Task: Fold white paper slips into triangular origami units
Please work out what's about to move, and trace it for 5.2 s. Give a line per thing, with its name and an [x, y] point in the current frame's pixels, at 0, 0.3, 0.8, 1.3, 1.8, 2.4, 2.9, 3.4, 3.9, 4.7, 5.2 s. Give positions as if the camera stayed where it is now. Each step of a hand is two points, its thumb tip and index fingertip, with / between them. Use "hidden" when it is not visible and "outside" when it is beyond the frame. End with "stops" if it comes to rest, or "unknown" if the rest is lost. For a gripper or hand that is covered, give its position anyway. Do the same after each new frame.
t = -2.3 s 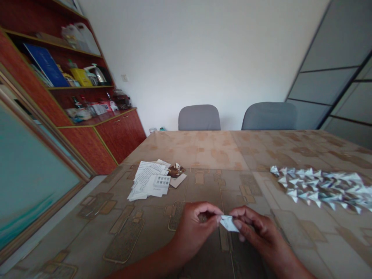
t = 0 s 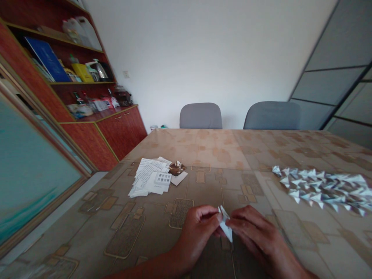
left hand: [228, 215]/[228, 225] [228, 220]/[229, 225] [227, 221]/[229, 221] [226, 222]/[231, 227] [226, 228]/[231, 228] [229, 229]/[226, 230] [231, 227]/[230, 230] [225, 219]/[224, 225] [223, 220]/[224, 225] stops
right hand: [236, 232]/[223, 228] [233, 225]/[232, 234] [231, 224]/[232, 233] [234, 225]/[234, 232] [235, 226]/[234, 231] [237, 227]/[239, 236] [239, 227]/[239, 236] [235, 223]/[231, 215] [233, 222]/[232, 227] [233, 219]/[234, 232] [235, 220]/[237, 233]

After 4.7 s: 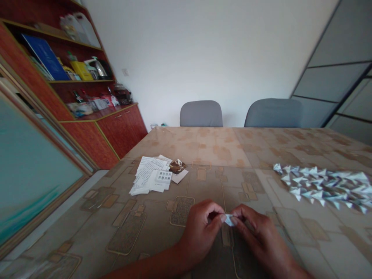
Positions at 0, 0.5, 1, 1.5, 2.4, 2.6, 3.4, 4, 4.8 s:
left hand: [224, 216]/[226, 223] [222, 218]/[227, 225] [223, 219]/[226, 224] [227, 220]/[226, 227] [224, 211]/[224, 215] [223, 211]/[223, 211] [224, 209]/[219, 209] [225, 211]/[223, 210] [226, 216]/[223, 219]
right hand: [233, 217]/[235, 229] [235, 217]/[238, 231] [233, 219]/[234, 230] [232, 219]/[234, 229] [233, 213]/[233, 225] [231, 216]/[235, 230] [237, 217]/[232, 214] [233, 230]/[226, 230] [234, 224]/[232, 229]

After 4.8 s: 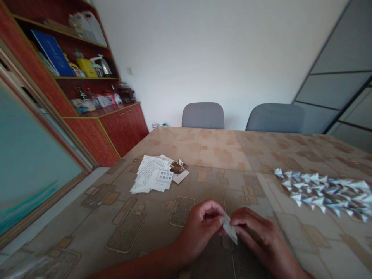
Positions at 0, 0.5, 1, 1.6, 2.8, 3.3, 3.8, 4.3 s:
left hand: [227, 219]/[224, 221] [232, 230]/[231, 223] [232, 228]/[230, 226] [229, 224]/[225, 228] [231, 221]/[224, 225] [227, 224]/[223, 225] [228, 224]/[224, 213] [226, 227]/[226, 235]
right hand: [235, 227]/[232, 232] [237, 225]/[235, 229] [237, 224]/[235, 229] [232, 222]/[235, 231] [230, 224]/[231, 230] stops

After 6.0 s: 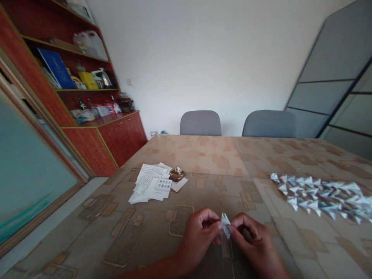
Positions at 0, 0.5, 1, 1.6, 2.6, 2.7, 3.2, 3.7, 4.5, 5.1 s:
left hand: [223, 223]/[221, 229] [227, 225]/[224, 227] [223, 223]/[220, 229] [224, 228]/[220, 227] [227, 228]/[222, 230] [228, 228]/[221, 230] [224, 229]/[216, 222] [222, 233]/[217, 224] [224, 233]/[218, 225] [223, 230]/[217, 223]
right hand: [227, 226]/[233, 237] [230, 229]/[230, 239] [236, 231]/[228, 228] [234, 233]/[234, 238] [228, 228]/[231, 234] [227, 228]/[231, 235] [229, 224]/[236, 226] [226, 225]/[228, 228] [226, 228]/[229, 235] [227, 228]/[230, 229]

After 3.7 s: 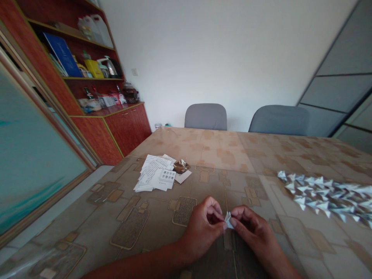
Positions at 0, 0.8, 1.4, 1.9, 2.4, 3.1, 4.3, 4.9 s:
folded white paper slip: [228, 221] [229, 220] [228, 217] [232, 223] [235, 233] [234, 232] stops
left hand: [225, 226]/[220, 217] [228, 226]/[221, 218] [226, 223]/[221, 216] [227, 216]/[226, 215] [236, 232]/[234, 225] [236, 231]/[235, 224] [235, 232]/[231, 223] [234, 228]/[229, 225]
right hand: [230, 218]/[231, 222] [230, 222]/[232, 228] [231, 222]/[233, 223] [235, 226]/[233, 230] [239, 233]/[235, 236] [240, 231]/[236, 235] [238, 230]/[237, 234] [236, 229]/[236, 235]

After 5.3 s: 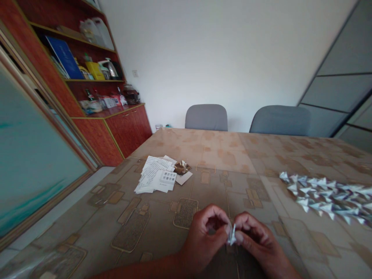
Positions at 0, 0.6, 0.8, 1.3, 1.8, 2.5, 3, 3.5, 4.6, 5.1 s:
folded white paper slip: [232, 236] [233, 236] [234, 236] [231, 235] [231, 235] [233, 234] [234, 236] [232, 235] [232, 236] [233, 227]
left hand: [231, 229]/[229, 228] [235, 225]/[230, 229] [235, 228]/[233, 226] [233, 227]/[232, 229] [233, 228]/[228, 229] [233, 229]/[231, 223] [233, 234]/[231, 230] [232, 226]/[233, 228] [232, 227]/[229, 229] [238, 242]/[227, 227]

